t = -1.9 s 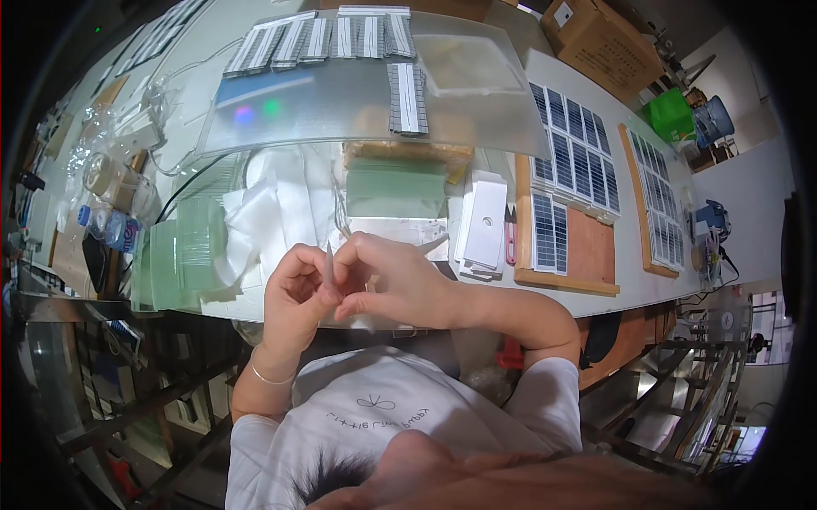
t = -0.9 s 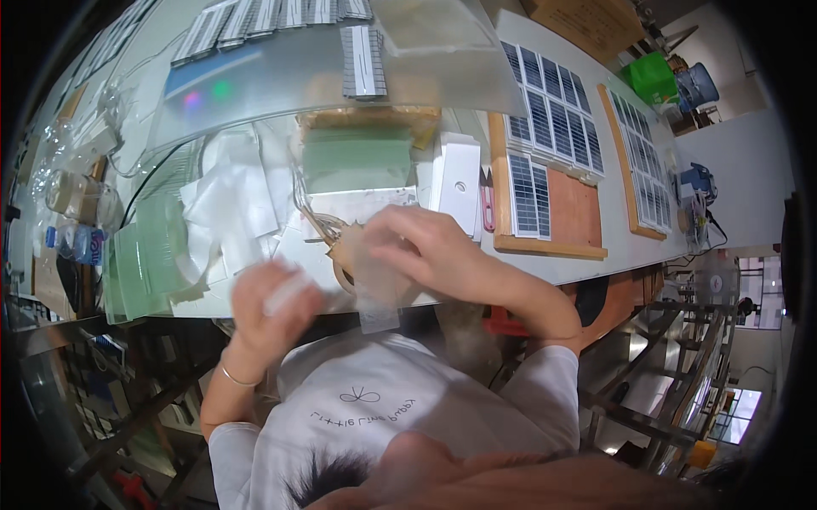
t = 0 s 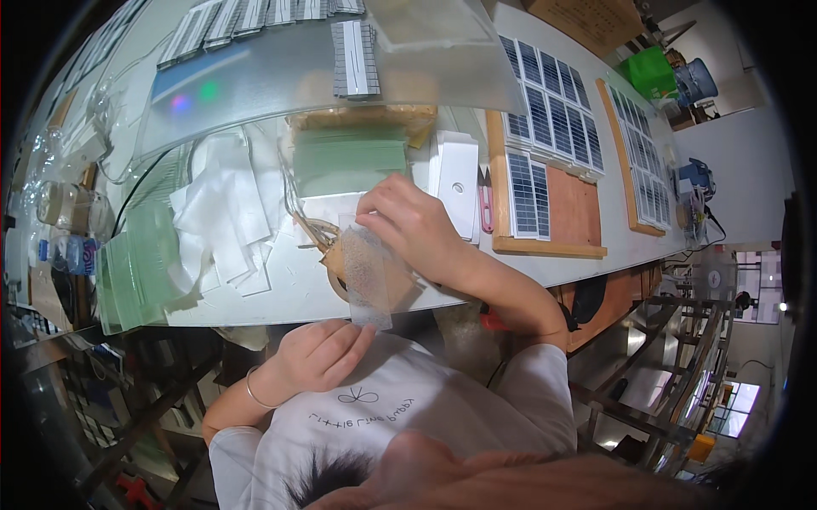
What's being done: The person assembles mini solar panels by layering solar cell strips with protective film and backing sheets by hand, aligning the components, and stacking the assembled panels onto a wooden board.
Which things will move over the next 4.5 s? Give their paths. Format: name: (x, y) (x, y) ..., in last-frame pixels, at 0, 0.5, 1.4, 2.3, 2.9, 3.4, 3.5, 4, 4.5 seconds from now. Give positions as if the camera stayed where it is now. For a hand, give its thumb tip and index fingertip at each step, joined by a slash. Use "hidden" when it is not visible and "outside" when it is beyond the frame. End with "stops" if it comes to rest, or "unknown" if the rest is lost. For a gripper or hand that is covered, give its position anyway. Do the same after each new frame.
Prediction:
solar cell strip: (355, 57) (356, 59) (445, 46) (364, 271) (365, 268) (363, 265) (364, 265) (364, 268) (357, 275)
white backing sheet with hole: (458, 187) (458, 187) (458, 187) (458, 187) (458, 187) (458, 187) (461, 189) (480, 234) (368, 277)
small stack of solar cell strips: (355, 60) (357, 63) (428, 68) stops
left hand: (355, 340)/(370, 328) (345, 337)/(353, 332) (316, 330)/(323, 328) (358, 332)/(371, 326) (357, 331)/(373, 323) (358, 330)/(373, 322) (357, 331)/(373, 322) (348, 336)/(356, 339) (354, 337)/(365, 332)
right hand: (366, 223)/(366, 210) (342, 55)/(355, 20) (454, 9)/outside (350, 240)/(349, 209) (396, 210)/(397, 183) (468, 164)/(467, 134) (467, 168)/(462, 140) (495, 191)/(489, 165) (373, 239)/(362, 226)

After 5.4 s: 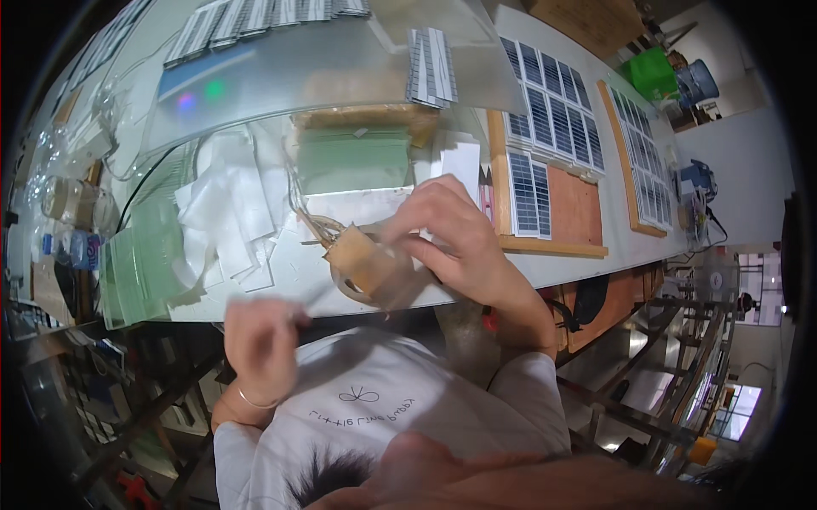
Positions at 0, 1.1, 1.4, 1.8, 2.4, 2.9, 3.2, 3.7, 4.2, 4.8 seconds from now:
solar cell strip: (345, 283) (337, 253) (342, 254) (353, 260) (358, 272) (360, 277) (439, 251) (542, 183) (542, 197) (542, 197)
left hand: (289, 316)/(298, 313) (278, 273)/(276, 265) (281, 273)/(281, 267) (290, 277)/(289, 269) (304, 285)/(297, 255) (301, 293)/(270, 252) (324, 317)/(297, 262) outside outside/(192, 485) (264, 243)/(261, 218)
right hand: (402, 238)/(388, 226) (393, 243)/(404, 217) (398, 245)/(407, 222) (408, 256)/(410, 232) (408, 267)/(408, 245) (412, 281)/(410, 249) (475, 267)/(475, 244) (546, 197)/(552, 194) (404, 179)/(404, 141) (390, 185)/(378, 109)

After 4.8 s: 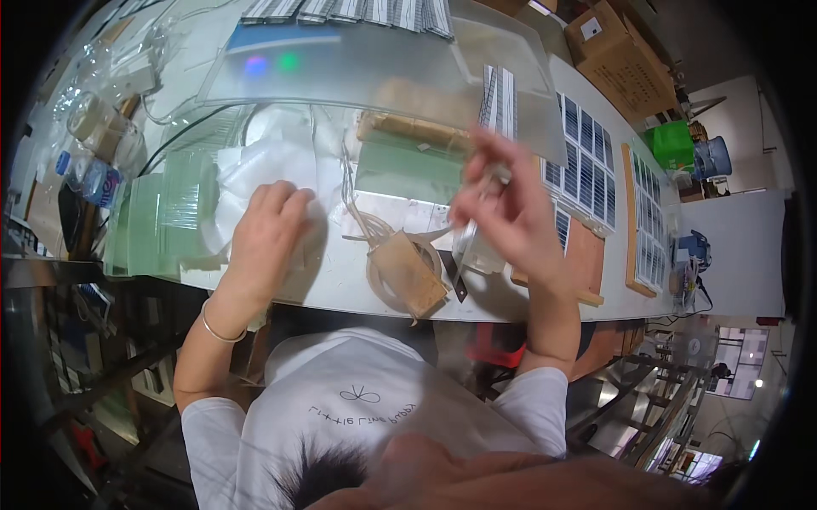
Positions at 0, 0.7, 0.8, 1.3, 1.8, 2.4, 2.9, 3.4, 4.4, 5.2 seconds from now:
clear glass plate: (475, 219) (408, 279) (408, 279) (408, 279) (408, 279) hidden hidden hidden hidden hidden
translucent film strip: (278, 198) (326, 194) (317, 202) (298, 215) (414, 271) (413, 268) (406, 271) (402, 277) hidden hidden
solar cell strip: hidden hidden hidden hidden hidden hidden (509, 107) (509, 107) (409, 271) (405, 269)
left hand: (308, 225)/(315, 200) (314, 204)/(319, 201) (311, 221)/(319, 218) (272, 218)/(274, 208) (396, 334)/(418, 325) (391, 336)/(413, 325) (378, 334)/(405, 324) (389, 336)/(407, 325) (376, 339)/(398, 333) unknown
right hand: (458, 205)/(467, 136) (360, 236)/(349, 180) (329, 205)/(316, 180) (325, 173)/(326, 175) (428, 242)/(417, 217) (423, 223)/(428, 214) (420, 227)/(426, 221) (508, 102)/(524, 77) (402, 243)/(406, 212) (496, 208)/(504, 182)

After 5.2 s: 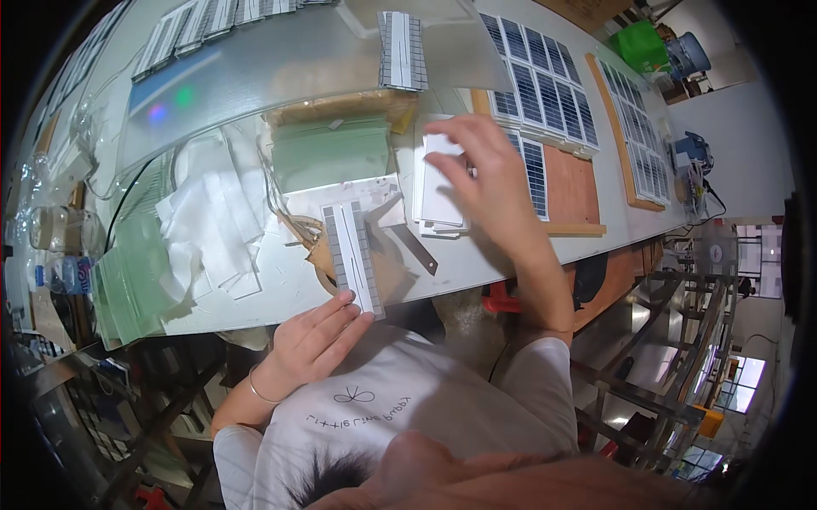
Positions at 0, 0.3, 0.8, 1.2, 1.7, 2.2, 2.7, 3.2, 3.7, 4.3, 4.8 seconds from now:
solar cell strip: (353, 261) (352, 260) (352, 259) (353, 260) (355, 264) hidden hidden hidden (310, 252) stops
white backing sheet with hole: (442, 178) (442, 178) (442, 178) (447, 176) (459, 185) (352, 268) (356, 270) (354, 279) hidden hidden hidden
right hand: (434, 162)/(434, 131) (455, 140)/(455, 116) (454, 144)/(452, 120) (453, 145)/(452, 121) (482, 152)/(473, 132) (361, 222)/(346, 193) (357, 236)/(348, 229) (378, 226)/(356, 226) (365, 239)/(368, 198) (372, 238)/(376, 201) (368, 230)/(373, 199)

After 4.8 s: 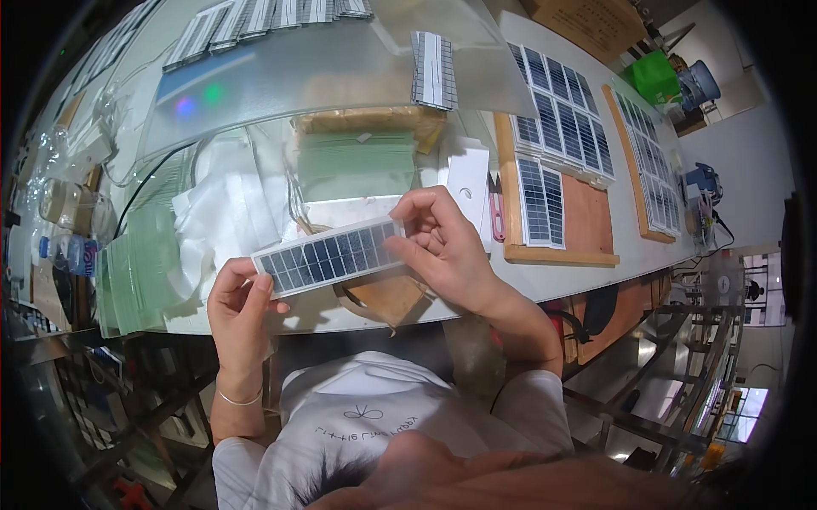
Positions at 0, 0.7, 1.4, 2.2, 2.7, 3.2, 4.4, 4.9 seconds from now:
solar cell strip: (329, 258) (369, 291) (485, 269) (556, 208) (552, 201) stops
clear glass plate: hidden hidden hidden hidden hidden (374, 268) (382, 286) hidden
translucent film strip: hidden hidden hidden hidden (235, 234) (265, 267) (381, 282) (380, 284)
left hand: (265, 277)/(263, 271) (317, 307)/(301, 261) (303, 326)/(259, 273) (259, 286)/(251, 265) (248, 251)/(238, 243) (244, 266)/(243, 264) (364, 357)/(379, 350) (369, 353)/(381, 347)
right hand: (389, 245)/(396, 214) (421, 279)/(419, 266) (500, 278)/(498, 253) (563, 202)/(564, 190) (350, 183)/(331, 154) (389, 270)/(373, 225) (385, 234)/(388, 220) (385, 234)/(388, 224)

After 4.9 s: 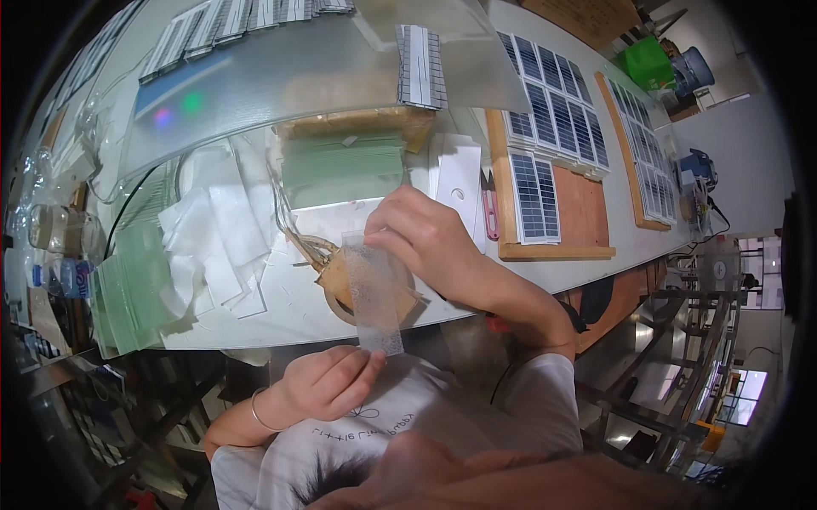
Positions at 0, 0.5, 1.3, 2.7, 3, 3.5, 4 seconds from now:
solar cell strip: (420, 66) (420, 66) (374, 308) (369, 291) (369, 290) hidden hidden
white backing sheet with hole: (458, 193) (458, 193) (458, 193) (458, 193) (466, 199) (372, 301) (371, 301)
left hand: (365, 361)/(377, 356) (375, 358)/(383, 352) (350, 395)/(369, 390) (368, 355)/(380, 351) (371, 356)/(381, 353) (362, 365)/(373, 360) (361, 362)/(377, 354)
right hand: (375, 242)/(377, 231) (423, 59)/(434, 22) (368, 281)/(352, 246) (467, 172)/(470, 142) (497, 172)/(493, 155) (380, 253)/(368, 223) (368, 268)/(360, 258)

